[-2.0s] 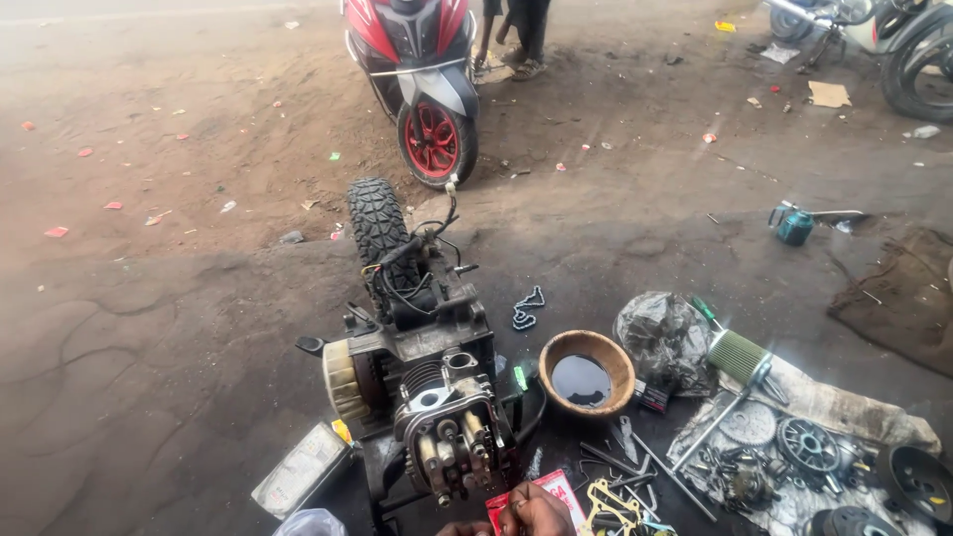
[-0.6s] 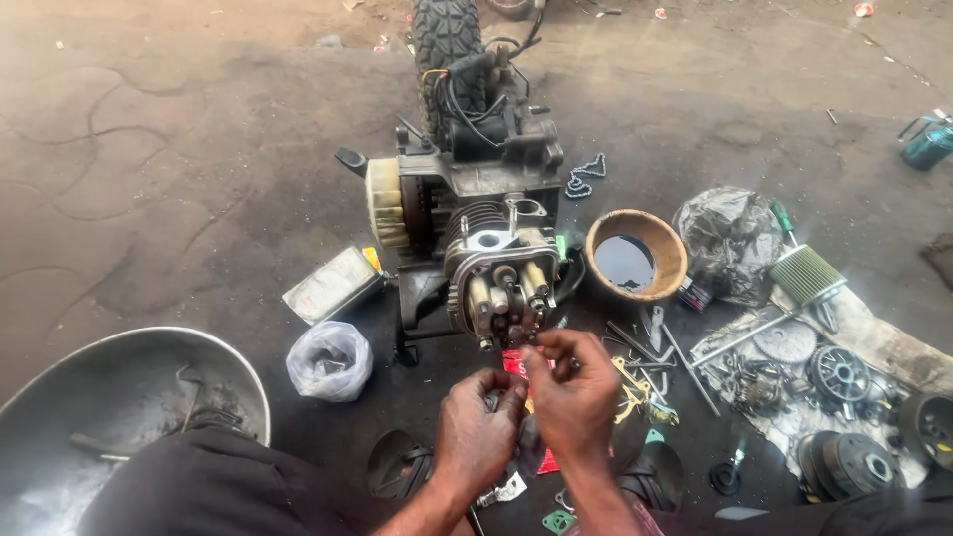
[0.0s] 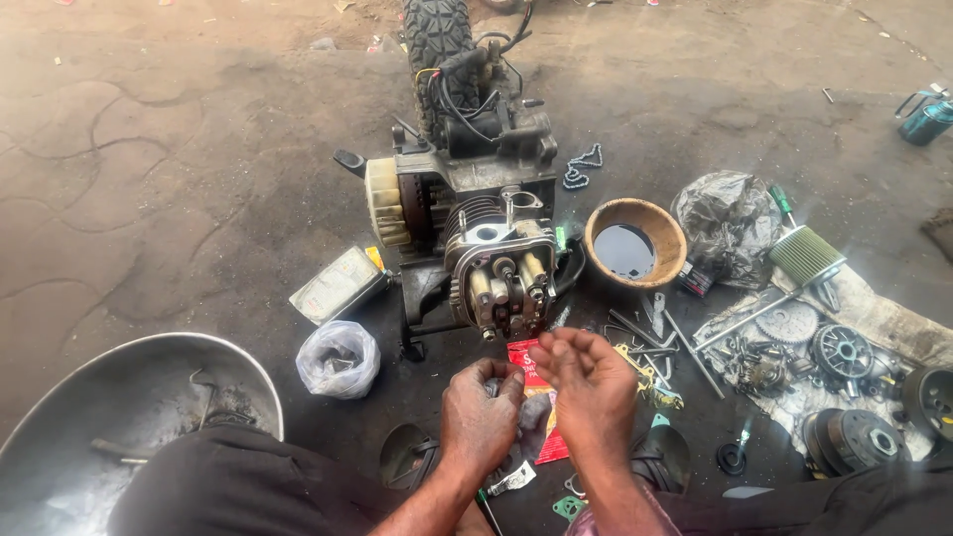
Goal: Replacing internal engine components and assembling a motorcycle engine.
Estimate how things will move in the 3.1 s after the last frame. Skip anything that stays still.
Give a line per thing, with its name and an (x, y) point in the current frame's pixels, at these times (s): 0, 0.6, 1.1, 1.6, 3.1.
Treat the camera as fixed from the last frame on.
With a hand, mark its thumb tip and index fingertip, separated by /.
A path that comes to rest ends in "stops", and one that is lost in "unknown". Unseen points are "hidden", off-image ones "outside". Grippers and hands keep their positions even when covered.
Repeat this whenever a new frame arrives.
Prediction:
grey cloth rag: (532, 420) (528, 420) (525, 425) hidden (512, 436)
small metal nut: hidden (524, 321) (534, 326) (535, 327) (490, 326)
left hand: (517, 372)/(512, 373) (516, 372)/(511, 375) (517, 374)/(513, 375) (514, 375)/(510, 373) (504, 392)/(500, 390)
right hand: (556, 350)/(552, 337) (523, 328)/(538, 325) (529, 329)/(542, 327) (524, 323)/(544, 343) (723, 416)/(730, 407)

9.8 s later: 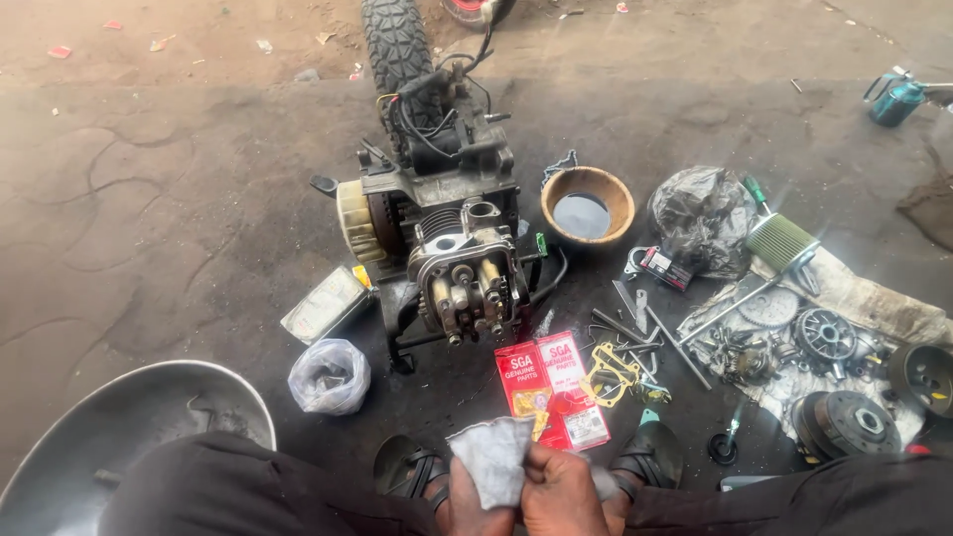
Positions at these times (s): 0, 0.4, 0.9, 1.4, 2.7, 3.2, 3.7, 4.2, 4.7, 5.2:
grey cloth rag: (491, 457) (475, 438) (491, 451) (471, 451) (459, 444) (505, 464) (477, 471) (470, 478) (475, 478) (471, 491)
small metal nut: hidden hidden hidden hidden hidden hidden hidden hidden (529, 449) (511, 399)
left hand: (466, 453)/(493, 430) (491, 421)/(502, 419) (500, 433)/(503, 425) (477, 420)/(485, 418) (458, 405)/(487, 408) (489, 431)/(510, 416) (471, 435)/(471, 413) (470, 436)/(473, 429) (470, 433)/(477, 414) (474, 438)/(483, 417)
right hand: (507, 475)/(497, 449) (500, 460)/(495, 438) (509, 452)/(499, 439) (545, 425)/(536, 409) (560, 448)/(520, 466) (503, 461)/(502, 439) (501, 436)/(474, 438) (493, 442)/(495, 433) (493, 446)/(488, 425) (495, 454)/(476, 442)

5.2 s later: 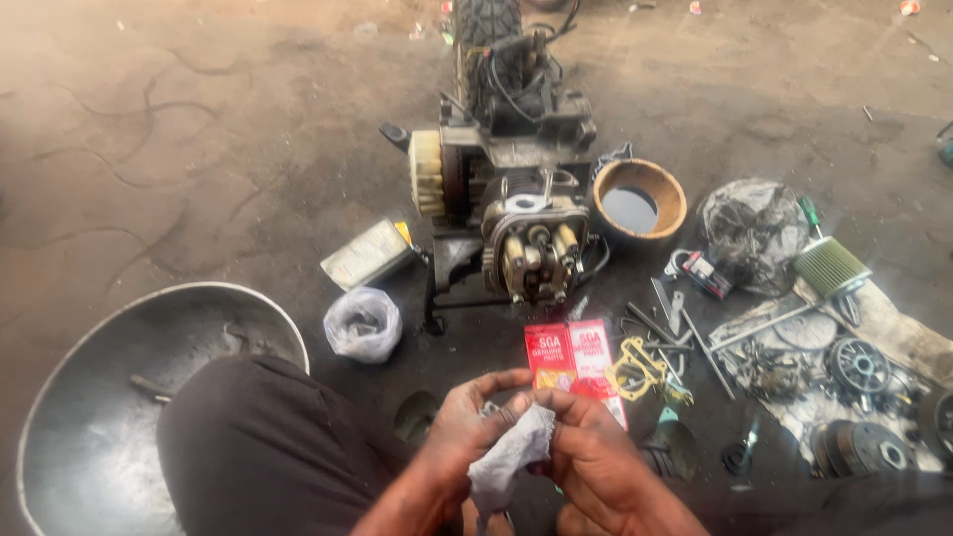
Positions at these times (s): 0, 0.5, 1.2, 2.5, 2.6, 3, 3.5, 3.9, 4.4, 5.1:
grey cloth rag: (512, 451) (498, 431) (502, 414) (498, 331) (495, 319) (530, 294) (503, 318) (501, 364) (487, 357) (490, 350)
small metal nut: (559, 371) (550, 317) (520, 263) stops
small metal nut: hidden hidden hidden hidden hidden hidden hidden hidden (555, 317) (517, 278)
left hand: (527, 399)/(530, 383) (505, 374)/(513, 367) (502, 362)/(505, 362) (495, 279)/(498, 280) (486, 272)/(492, 277) (494, 279)/(508, 282) (478, 283)/(491, 292) (497, 302)/(507, 307) (482, 298)/(492, 298) (481, 293)/(492, 295)
right hand: (540, 420)/(522, 405) (545, 333)/(537, 333) (514, 268)/(524, 272) (517, 282)/(525, 256) (520, 288)/(529, 271) (536, 274)/(542, 282) (536, 281)/(548, 303) (537, 355)/(548, 342) (565, 314)/(546, 310) (516, 278)/(521, 270)

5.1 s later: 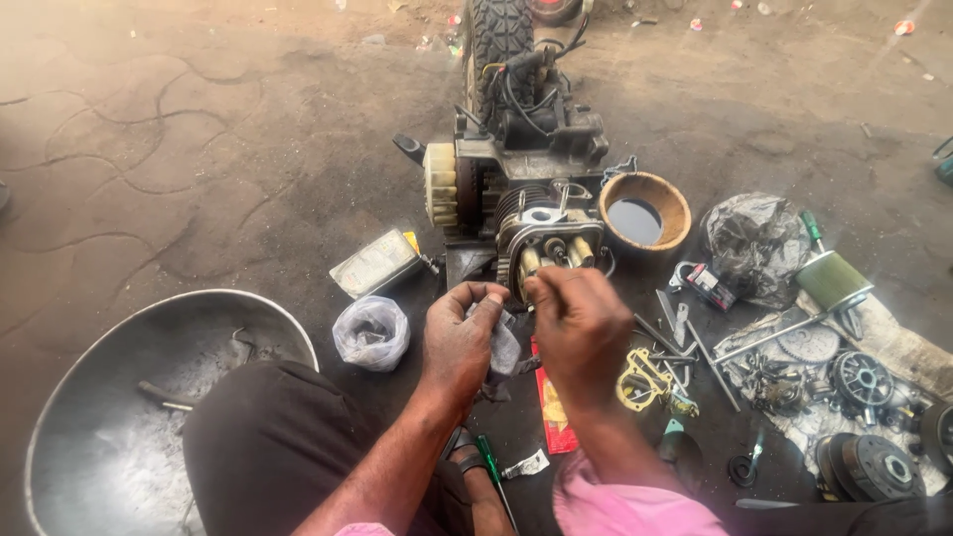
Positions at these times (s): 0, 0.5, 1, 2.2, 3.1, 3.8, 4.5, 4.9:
right hand: (533, 280)/(538, 272) (536, 277)/(546, 264) (537, 275)/(543, 266) (539, 268)/(554, 286) (537, 278)/(546, 277) (532, 272)/(546, 291) (520, 282)/(548, 306) (512, 292)/(552, 311)

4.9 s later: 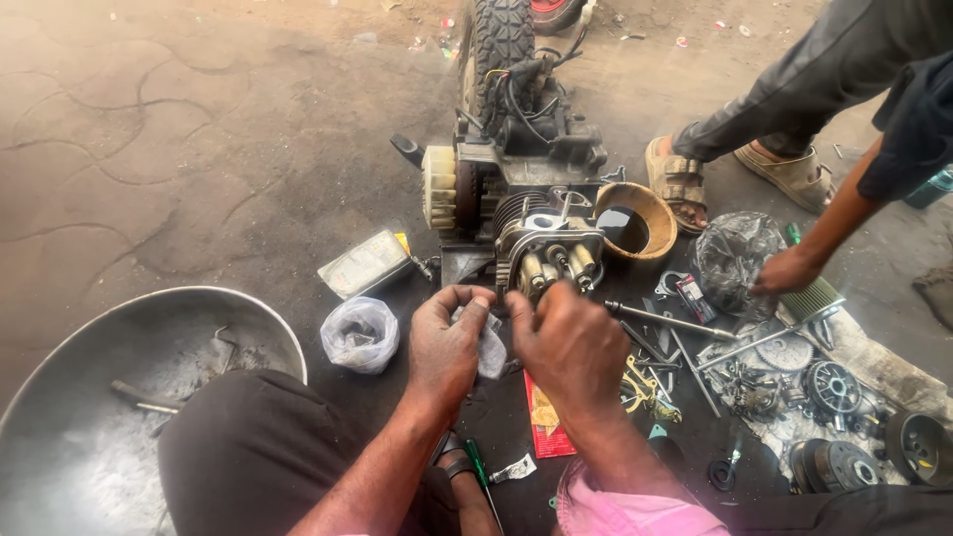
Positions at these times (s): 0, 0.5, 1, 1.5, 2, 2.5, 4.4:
grey cloth rag: (490, 348) (487, 348) (478, 348) (480, 347) (534, 385) (528, 370) hidden
T-handle socket wrench: (677, 323) (677, 323) (677, 323) (677, 323) (677, 323) (677, 323) (695, 315)
left hand: (484, 296)/(493, 300) (482, 297)/(492, 300) (477, 298)/(486, 300) (474, 300)/(483, 299) (518, 352)/(530, 354) (503, 397)/(509, 373) (532, 372)/(519, 350)
right hand: (509, 293)/(548, 312) (524, 273)/(547, 301) (532, 265)/(548, 294) (523, 267)/(535, 295) (524, 363)/(503, 365) (511, 440)/(500, 423) (749, 322)/(750, 317)

